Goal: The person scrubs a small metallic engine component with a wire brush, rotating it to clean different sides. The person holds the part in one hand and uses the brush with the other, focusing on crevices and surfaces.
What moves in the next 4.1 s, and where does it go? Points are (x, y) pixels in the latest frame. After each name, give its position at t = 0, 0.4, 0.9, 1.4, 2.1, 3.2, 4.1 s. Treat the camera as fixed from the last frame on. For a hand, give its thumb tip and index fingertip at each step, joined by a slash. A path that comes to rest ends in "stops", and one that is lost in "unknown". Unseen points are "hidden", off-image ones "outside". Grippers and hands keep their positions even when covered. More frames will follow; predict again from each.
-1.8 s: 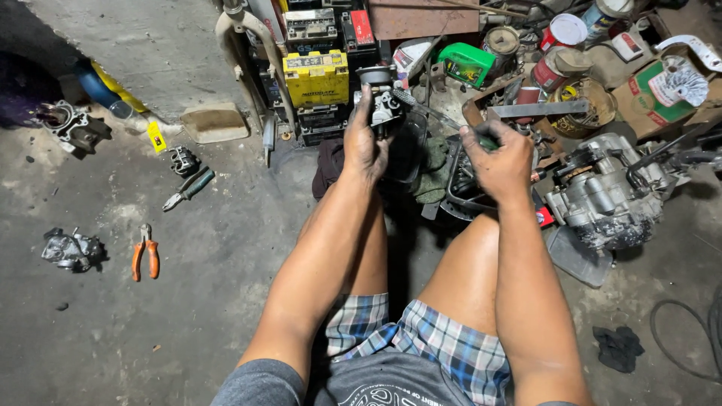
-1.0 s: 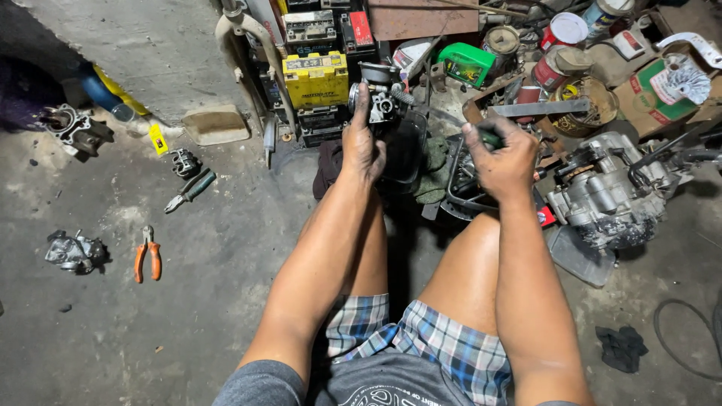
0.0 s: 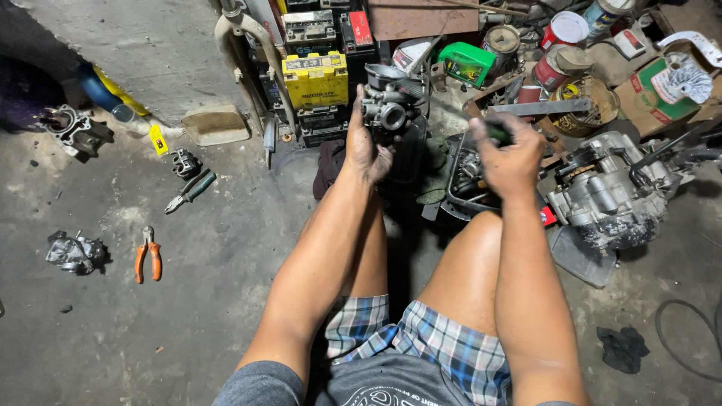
green-handled brush: (465, 116) (447, 151) (471, 114) (466, 112) (480, 111) (467, 120) (424, 163)
left hand: (361, 81)/(394, 100) (359, 87)/(391, 105) (355, 90)/(385, 104) (368, 97)/(394, 112) (377, 89)/(399, 110) (367, 90)/(391, 105) (356, 87)/(388, 100)
right hand: (472, 121)/(476, 128) (444, 167)/(452, 162) (483, 123)/(488, 130) (472, 115)/(485, 123) (480, 112)/(494, 114) (470, 117)/(486, 128) (433, 167)/(438, 161)

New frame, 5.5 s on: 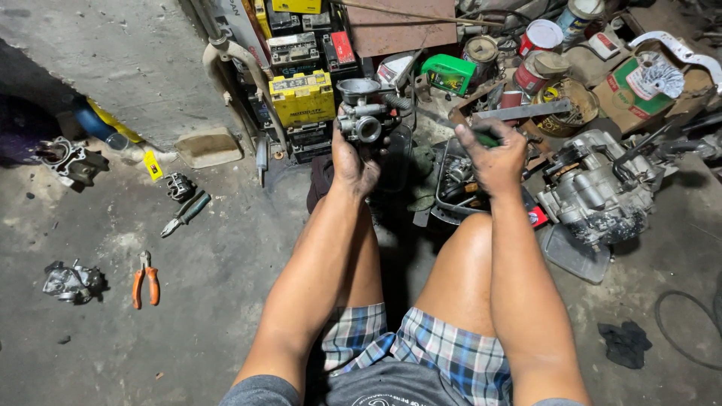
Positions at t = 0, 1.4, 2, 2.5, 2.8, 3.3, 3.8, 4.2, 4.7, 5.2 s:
metal carburetor: (363, 115) (362, 114) (359, 113) (361, 114) (361, 115) (362, 114) (371, 112) (384, 119) (381, 123) (378, 119)
green-handled brush: (448, 123) (414, 176) (448, 130) (437, 128) (428, 131) (443, 117) (430, 155) (418, 175) (419, 173) (460, 111)
left hand: (342, 104)/(372, 117) (339, 106)/(375, 113) (335, 109)/(373, 114) (337, 109)/(371, 117) (336, 111)/(371, 118) (336, 111)/(371, 116) (341, 100)/(372, 109) (363, 99)/(378, 107) (347, 106)/(361, 113) (347, 117)/(367, 114)
right hand: (453, 128)/(464, 136) (423, 179)/(433, 177) (457, 137)/(466, 137) (449, 130)/(453, 131) (441, 131)/(449, 133) (459, 120)/(459, 136) (436, 167)/(445, 169) (422, 182)/(428, 179) (425, 179)/(428, 175) (466, 125)/(470, 131)

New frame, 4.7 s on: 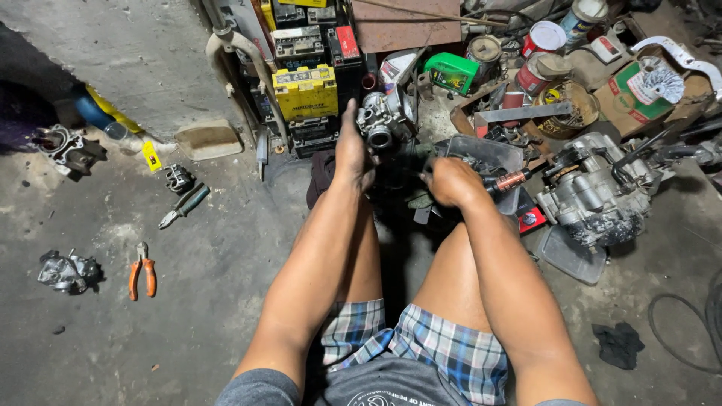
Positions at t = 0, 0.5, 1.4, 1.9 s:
metal carburetor: (384, 121) (380, 117) (372, 109) (373, 114)
green-handled brush: (420, 173) (463, 111) (424, 121) (419, 130)
left hand: (350, 103)/(363, 111) (350, 113)/(370, 112) (345, 108)/(343, 107) (351, 111)/(362, 113)
right hand: (427, 178)/(429, 174) (470, 125)/(473, 131) (436, 136)/(440, 135) (429, 140)/(433, 138)

